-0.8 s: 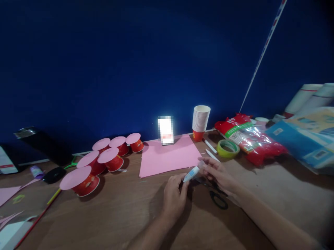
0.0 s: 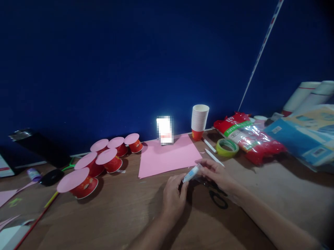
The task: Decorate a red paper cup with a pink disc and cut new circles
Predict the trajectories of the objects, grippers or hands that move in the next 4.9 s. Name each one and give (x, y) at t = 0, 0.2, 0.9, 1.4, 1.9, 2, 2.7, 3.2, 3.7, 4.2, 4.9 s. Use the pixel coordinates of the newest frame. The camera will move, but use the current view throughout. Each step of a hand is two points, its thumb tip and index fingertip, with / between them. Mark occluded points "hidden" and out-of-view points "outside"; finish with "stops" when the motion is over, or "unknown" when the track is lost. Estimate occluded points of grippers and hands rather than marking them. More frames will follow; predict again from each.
light blue and white marker: (191, 174) (191, 174) (220, 168) (225, 167) (229, 166) stops
white marker with orange cap: (214, 158) (214, 158) (214, 158) (216, 159) (183, 178) (181, 178) (188, 174) (190, 174) (194, 175) (193, 178) (195, 180)
left hand: (186, 181)/(190, 175) (186, 182)/(190, 176) (190, 187)/(189, 174) (190, 186)/(191, 177) (187, 183)/(189, 175) (183, 180)/(187, 175) (187, 180)/(191, 184) (184, 179)/(190, 175) (186, 180)/(193, 177) (186, 180)/(193, 179) (187, 182)/(193, 184)
right hand: (199, 168)/(195, 162) (197, 170)/(194, 165) (217, 156)/(217, 154) (218, 160)/(220, 162) (192, 183)/(188, 184) (191, 184)/(185, 180) (200, 163)/(198, 163) (203, 160)/(201, 162) (201, 161)/(202, 166) (197, 167)/(199, 171) (197, 169)/(199, 176)

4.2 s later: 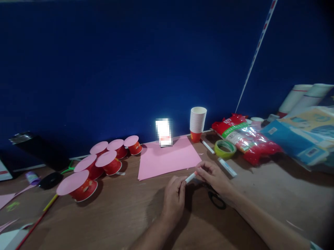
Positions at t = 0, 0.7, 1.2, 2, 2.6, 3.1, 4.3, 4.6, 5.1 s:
white marker with orange cap: (190, 178) (192, 180) (195, 172) (223, 170) (213, 163) hidden (211, 166) stops
left hand: (185, 181)/(191, 180) (185, 183)/(192, 185) (187, 184)/(189, 173) (187, 185)/(188, 177) (182, 192)/(186, 183) (169, 182)/(174, 180) stops
right hand: (196, 168)/(197, 172) (195, 170)/(197, 177) (199, 163)/(198, 166) (223, 167)/(216, 160) (210, 160)/(209, 157) (197, 164)/(193, 156) (199, 127)/(210, 121) (197, 117)/(196, 114) (196, 116)/(198, 117)

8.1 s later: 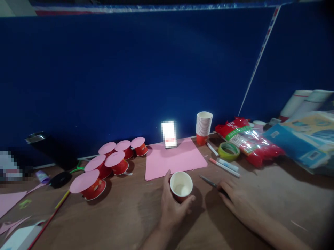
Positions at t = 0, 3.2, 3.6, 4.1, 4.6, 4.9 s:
black-handled scissors: (219, 187) (232, 175) stops
left hand: (190, 196)/(168, 172) (160, 182)/(162, 173) (156, 178)/(159, 171) (153, 174)/(156, 168) (153, 158)/(155, 154) (154, 155)/(153, 151)
right hand: (224, 191)/(220, 192) (177, 143)/(178, 139) (180, 142)/(181, 139) (183, 161)/(181, 160) (182, 150)/(180, 148) (183, 151)/(179, 149)

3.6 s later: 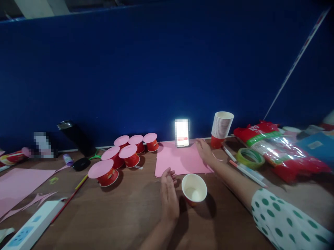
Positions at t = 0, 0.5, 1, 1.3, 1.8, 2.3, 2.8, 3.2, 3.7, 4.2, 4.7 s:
left hand: (167, 176)/(170, 169) (164, 171)/(166, 166) (164, 155)/(165, 152) (165, 153)/(164, 149) (165, 153)/(163, 150) (162, 153)/(163, 152) (165, 155)/(164, 154) (167, 157)/(164, 152) (169, 157)/(166, 152) (168, 156)/(168, 153) (173, 160)/(172, 159)
right hand: (193, 142)/(194, 139) (195, 162)/(192, 160) (194, 150)/(192, 148) (195, 152)/(191, 149) (195, 152)/(192, 150) (195, 152)/(192, 150) (195, 155)/(193, 152) (196, 156)/(194, 152) (199, 155)/(196, 152) (197, 151)/(195, 146) (192, 136)/(192, 134)

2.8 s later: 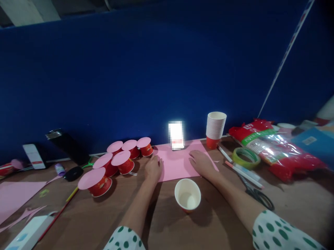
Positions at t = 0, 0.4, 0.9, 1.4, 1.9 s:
left hand: (160, 160)/(160, 158) (163, 161)/(160, 156) (164, 161)/(161, 156) (164, 160)/(163, 157) (168, 165)/(168, 163)
right hand: (191, 158)/(189, 155) (192, 158)/(190, 154) (194, 158)/(192, 155) (192, 154)/(191, 149) (188, 138)/(187, 136)

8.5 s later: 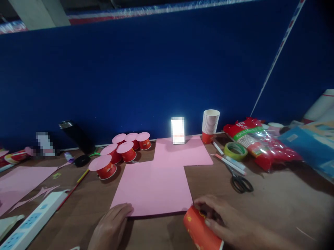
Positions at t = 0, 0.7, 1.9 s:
red paper cup: (202, 230) (221, 179) (236, 146)
pink paper sheet: (154, 187) (155, 188) (172, 203)
left hand: (128, 215)/(132, 209) (129, 217)/(134, 206) (141, 222)/(144, 205)
right hand: (208, 222)/(195, 208) (224, 180)/(215, 161) unknown

